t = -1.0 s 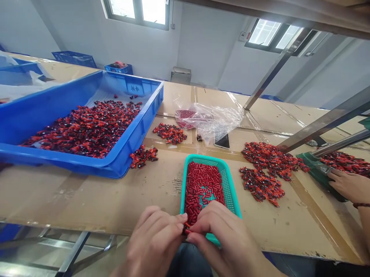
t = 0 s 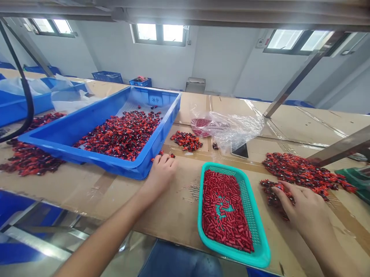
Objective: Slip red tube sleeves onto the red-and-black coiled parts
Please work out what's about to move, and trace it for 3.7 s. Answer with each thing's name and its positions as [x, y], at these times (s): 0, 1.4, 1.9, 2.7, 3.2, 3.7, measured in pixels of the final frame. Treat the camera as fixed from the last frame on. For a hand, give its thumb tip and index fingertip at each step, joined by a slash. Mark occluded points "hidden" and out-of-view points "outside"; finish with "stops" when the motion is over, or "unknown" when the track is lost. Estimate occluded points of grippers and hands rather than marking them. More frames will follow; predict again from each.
red-and-black coiled part: hidden hidden hidden hidden [186, 204] [195, 225]
left hand: [178, 167]/[177, 165] [196, 231]/[208, 230] unknown
right hand: [274, 187]/[272, 184] [215, 233]/[215, 247] unknown

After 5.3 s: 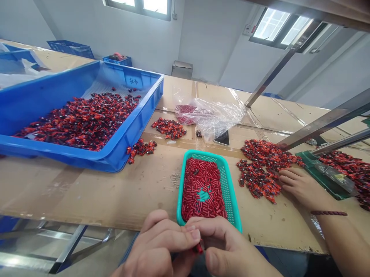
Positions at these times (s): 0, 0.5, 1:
right hand: [194, 255]/[190, 254] [204, 264]/[183, 259] [205, 237]/[202, 244]

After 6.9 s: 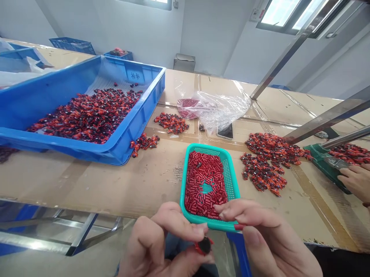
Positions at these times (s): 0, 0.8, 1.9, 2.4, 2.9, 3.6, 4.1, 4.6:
red-and-black coiled part: hidden [195, 188] [195, 188] [195, 188] hidden hidden [201, 192] [199, 225]
right hand: [249, 224]/[243, 225] [233, 207]/[231, 213] unknown

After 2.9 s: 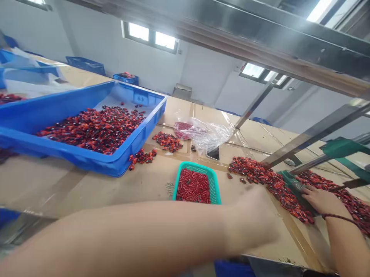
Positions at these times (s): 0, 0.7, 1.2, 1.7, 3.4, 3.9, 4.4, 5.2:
red-and-black coiled part: hidden hidden [192, 203] [188, 231] [200, 261] [201, 265] [195, 245] [206, 235]
right hand: [293, 184]/[294, 185] [307, 193]/[304, 195] [274, 214]/[267, 210] [203, 247]/[196, 231] [204, 252]/outside [201, 252]/outside [194, 255]/[193, 231] [205, 244]/[202, 224]

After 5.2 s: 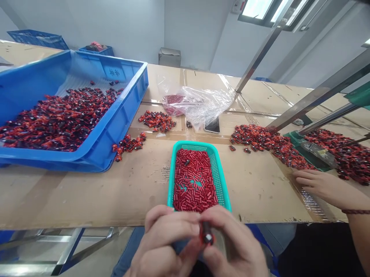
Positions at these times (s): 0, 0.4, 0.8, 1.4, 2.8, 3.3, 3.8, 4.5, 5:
red-and-black coiled part: [206, 233] [257, 168] stops
red-and-black coiled part: [187, 162] [187, 166] [188, 172] [189, 187] hidden [240, 163] stops
red-and-black coiled part: hidden hidden hidden hidden hidden hidden [144, 158] [173, 223] [172, 229]
left hand: [186, 232]/[187, 258] [181, 165]/[181, 168] [190, 159]/[190, 161] [187, 187]/[181, 192] [179, 227]/[192, 218] [136, 153]/[133, 154] [147, 164]/[153, 158] [168, 223]/[175, 239] [177, 241]/[190, 237]
right hand: [205, 247]/[201, 219] [253, 162]/[254, 167] [198, 191]/[194, 188] [198, 191]/[194, 193] [200, 212]/[191, 214] [230, 164]/[229, 161] [195, 176]/[193, 183] [180, 224]/[190, 227] [186, 249]/[168, 254]

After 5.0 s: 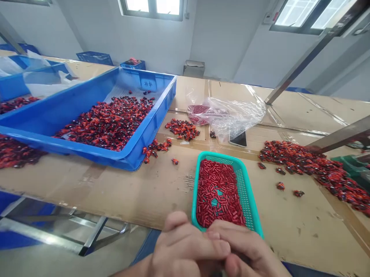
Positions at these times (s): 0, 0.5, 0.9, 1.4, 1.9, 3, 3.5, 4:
red-and-black coiled part: [223, 245] [229, 254] [280, 186] [286, 182] [286, 182] [286, 182] [286, 182] hidden
red-and-black coiled part: [175, 162] [175, 162] [175, 162] [187, 177] [196, 221] [205, 234] [258, 200] [284, 184]
left hand: [212, 257]/[226, 258] [220, 252]/[224, 256] [167, 162]/[170, 159] [185, 179]/[186, 177] [193, 217]/[191, 223] [195, 231]/[190, 259] unknown
right hand: [230, 271]/[202, 268] [228, 262]/outside [270, 186]/[272, 186] [218, 192]/[208, 186] [214, 198]/[212, 196] [213, 247]/[211, 243] outside [265, 190]/[267, 189]

